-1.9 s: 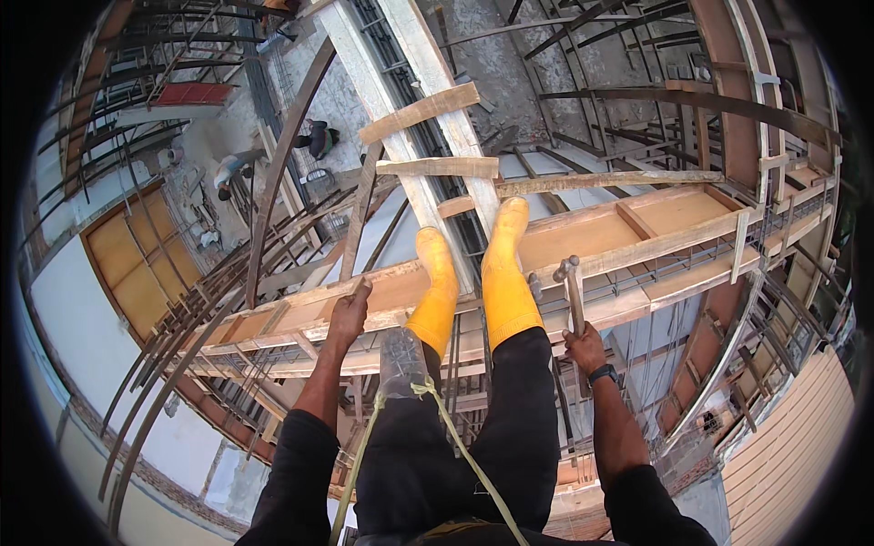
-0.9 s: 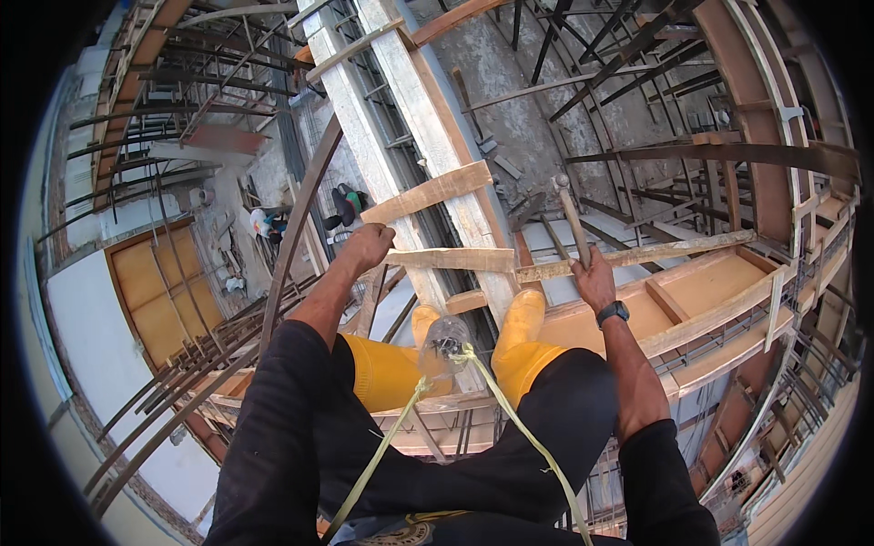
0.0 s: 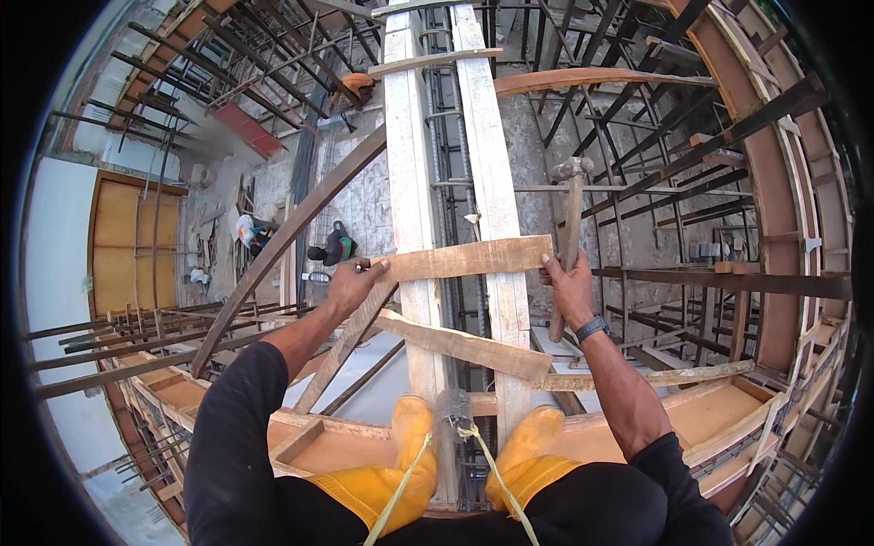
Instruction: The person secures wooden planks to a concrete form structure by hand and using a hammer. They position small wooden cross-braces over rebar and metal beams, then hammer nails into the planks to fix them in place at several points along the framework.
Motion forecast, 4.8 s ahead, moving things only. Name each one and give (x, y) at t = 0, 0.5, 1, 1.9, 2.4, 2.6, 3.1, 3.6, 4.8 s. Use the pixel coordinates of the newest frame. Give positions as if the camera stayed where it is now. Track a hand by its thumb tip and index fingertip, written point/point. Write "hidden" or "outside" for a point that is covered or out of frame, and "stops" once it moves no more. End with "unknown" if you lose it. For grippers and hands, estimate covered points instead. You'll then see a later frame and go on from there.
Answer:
ball-peen hammer with wooden handle: (572, 218) (570, 230) (583, 240) (581, 221) (542, 268) (547, 268) (559, 271) (581, 266) (526, 284)
bunch of steel nails: hidden hidden hidden (461, 300) (493, 319) (495, 316) (488, 321) (473, 322) (499, 337)
left hand: (387, 265)/(372, 270) (385, 266)/(381, 273) (373, 259)/(367, 270) (451, 273)/(465, 270) (483, 293)/(501, 290) (475, 292)/(500, 297) (514, 317)/(513, 316) (457, 292)/(492, 303) (482, 307)/(519, 302)
right hand: (545, 255)/(554, 253) (545, 260)/(553, 259) (557, 260)/(567, 262) (548, 263)/(570, 257) (506, 330)/(521, 310) (515, 327)/(528, 312) (523, 327)/(536, 319) (536, 322)/(550, 311) (512, 360)/(531, 330)

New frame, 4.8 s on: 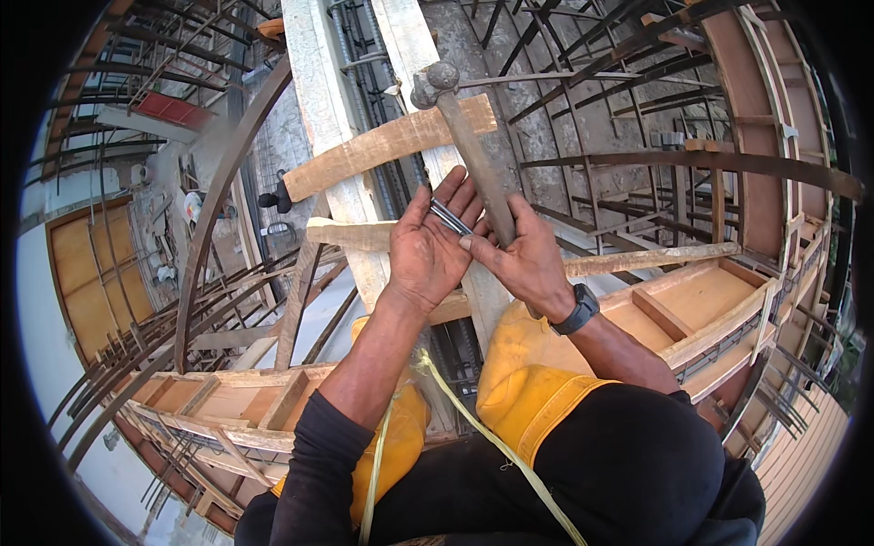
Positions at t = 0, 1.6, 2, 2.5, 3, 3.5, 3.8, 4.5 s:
ball-peen hammer with wooden handle: (468, 147) (482, 149) (484, 151) (500, 167) (499, 165) (464, 180) (487, 158) (517, 123)
bunch of steel nails: (449, 218) (442, 225) (419, 242) (393, 381) (341, 342) hidden hidden hidden
single steel nail: hidden hidden hidden hidden hidden hidden (442, 229) (423, 113)
left hand: (420, 185)/(464, 170) (416, 194)/(456, 212) (439, 231)/(439, 247) (379, 403)/(379, 388) (339, 292)/(358, 304) (409, 223)/(436, 229) (424, 225)/(429, 207) (433, 122)/(430, 116)
right hand: (471, 244)/(488, 203) (469, 241)/(478, 217) (468, 239)/(480, 217) (476, 227)/(489, 220) (473, 237)/(485, 223) (445, 268)/(453, 236) (469, 245)/(483, 225) (501, 202)/(510, 194)

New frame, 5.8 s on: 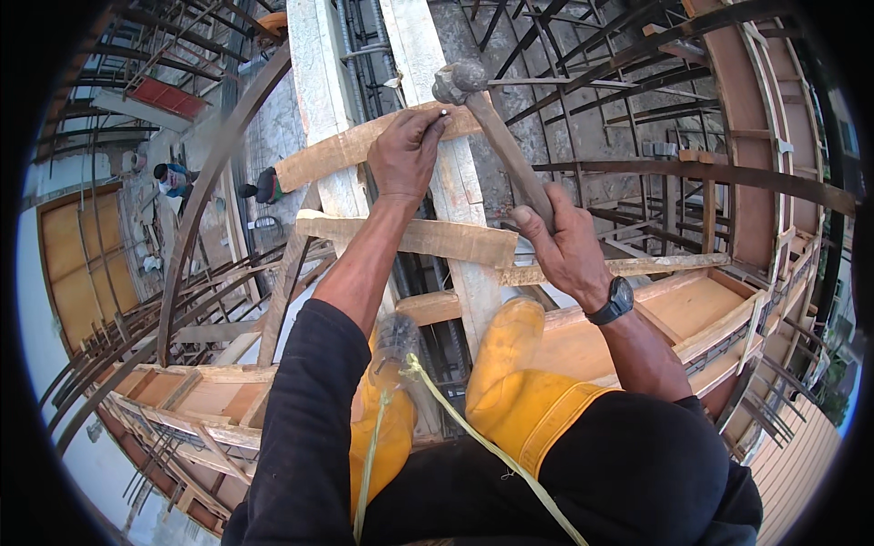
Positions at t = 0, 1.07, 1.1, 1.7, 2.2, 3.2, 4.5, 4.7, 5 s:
ball-peen hammer with wooden handle: (501, 143) (510, 132) (511, 131) (517, 130) (510, 146) (526, 124) (540, 117) (497, 143) (629, 165)
wide short wooden plank: (369, 142) (388, 129) (388, 129) (388, 128) (388, 130) (370, 139) (384, 129) (387, 128) (391, 126)
left hand: (443, 122)/(438, 113) (390, 156)/(374, 109) (390, 157)/(373, 110) (390, 157)/(376, 108) (390, 157)/(377, 107) (451, 120)/(437, 113) (395, 156)/(373, 114) stops
right hand: (516, 213)/(535, 201) (525, 210)/(536, 202) (527, 211)/(537, 203) (523, 222)/(533, 207) (532, 186)/(523, 209) (536, 194)/(533, 202) (534, 216)/(544, 203) (532, 203)/(543, 189) (541, 220)/(547, 201)

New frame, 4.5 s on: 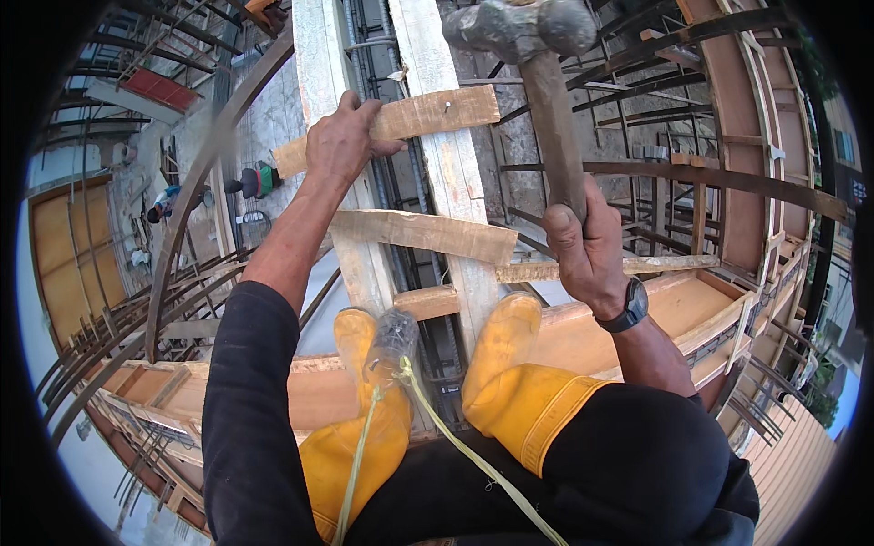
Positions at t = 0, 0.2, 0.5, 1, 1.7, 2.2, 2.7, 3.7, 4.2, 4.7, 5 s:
ball-peen hammer with wooden handle: (550, 116) (505, 140) (634, 166) (512, 122) (751, 203) (748, 121) (758, 182) (530, 121) (558, 98) (548, 133) (513, 147)
left hand: (399, 149)/(378, 106) (405, 147)/(385, 105) (400, 149)/(380, 108) (399, 149)/(376, 110) (399, 153)/(375, 117) (396, 154)/(376, 114) (402, 151)/(380, 110) (405, 149)/(383, 109) (396, 153)/(376, 111) (399, 153)/(383, 106) (455, 155)/(439, 168)
right hand: (543, 212)/(551, 200) (538, 199)/(548, 187) (548, 216)/(553, 198) (530, 189)/(544, 187) (634, 253)/(580, 219) (669, 189)/(597, 167) (667, 223)/(594, 178) (556, 177)/(549, 190) (573, 180)/(552, 198) (550, 194)/(536, 210) (493, 224)/(506, 230)

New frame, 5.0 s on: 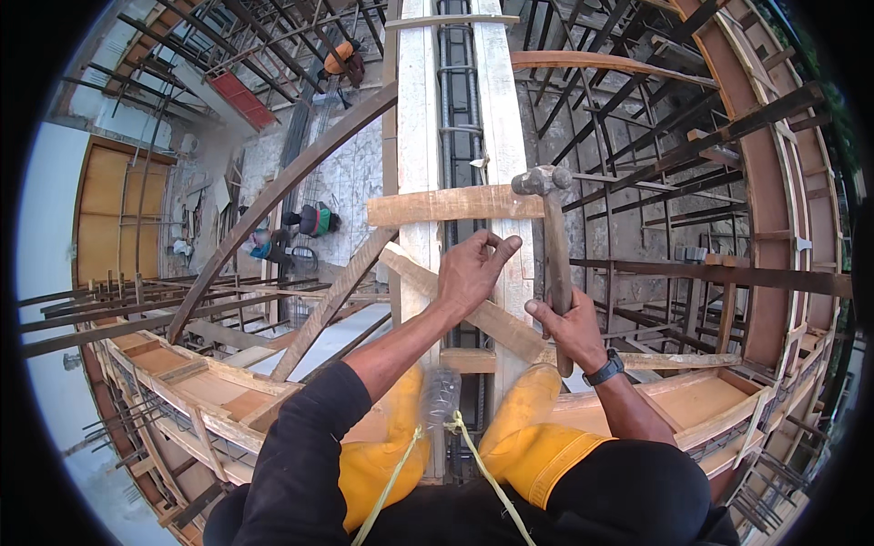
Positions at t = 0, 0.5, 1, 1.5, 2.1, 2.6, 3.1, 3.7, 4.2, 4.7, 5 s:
ball-peen hammer with wooden handle: (554, 239) (541, 234) (549, 228) (500, 230) (443, 216) (439, 218) (482, 227) (446, 212) (487, 163) (545, 213) (510, 175)
single steel nail: hidden hidden (513, 289) (397, 201) (401, 204) stops
left hand: (508, 240)/(492, 249) (462, 256)/(504, 293) (506, 289)/(512, 281) (398, 207)/(395, 199) (408, 208)/(404, 200) (406, 211)/(400, 201) (369, 184)/(370, 206) (370, 184)/(379, 203) (367, 187)/(371, 204) (374, 179)/(375, 191) (367, 184)/(372, 195)
right hand: (530, 301)/(539, 308) (511, 305)/(524, 293) (518, 294)/(531, 290) (504, 305)/(517, 308) (464, 287)/(490, 283) (467, 260)/(492, 271) (498, 281)/(518, 296) (475, 262)/(505, 268) (495, 254)/(500, 263) (497, 276)/(502, 271) (502, 270)/(494, 275)

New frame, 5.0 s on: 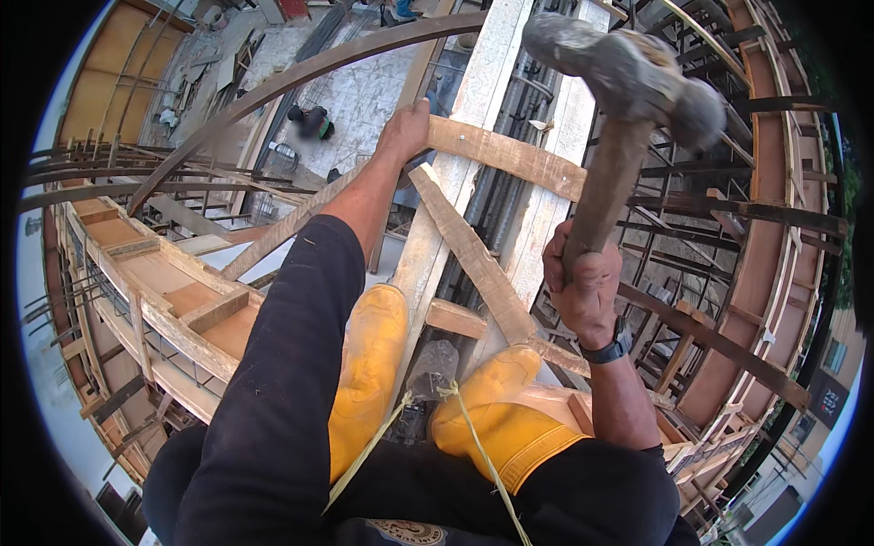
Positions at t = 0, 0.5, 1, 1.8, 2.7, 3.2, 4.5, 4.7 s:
ball-peen hammer with wooden handle: (615, 157) (543, 183) (510, 157) (531, 196) (630, 154) (713, 170) outside outside
wide short wooden plank: (503, 153) (514, 153) (514, 156) (523, 161) stops
tapered short wooden plank: (474, 255) (474, 255) (474, 255) (486, 260) (544, 145) (512, 155) hidden hidden
left hand: (422, 95)/(418, 110) (432, 98)/(423, 116) (424, 96)/(413, 117) (459, 236)/(473, 192) (494, 162)/(486, 125) (487, 172)/(485, 139) unknown
right hand: (575, 246)/(545, 243) (539, 228)/(537, 236) (531, 211)/(527, 243) (525, 254)/(529, 265) (617, 159)/(613, 167) (708, 218)/(692, 221) outside outside

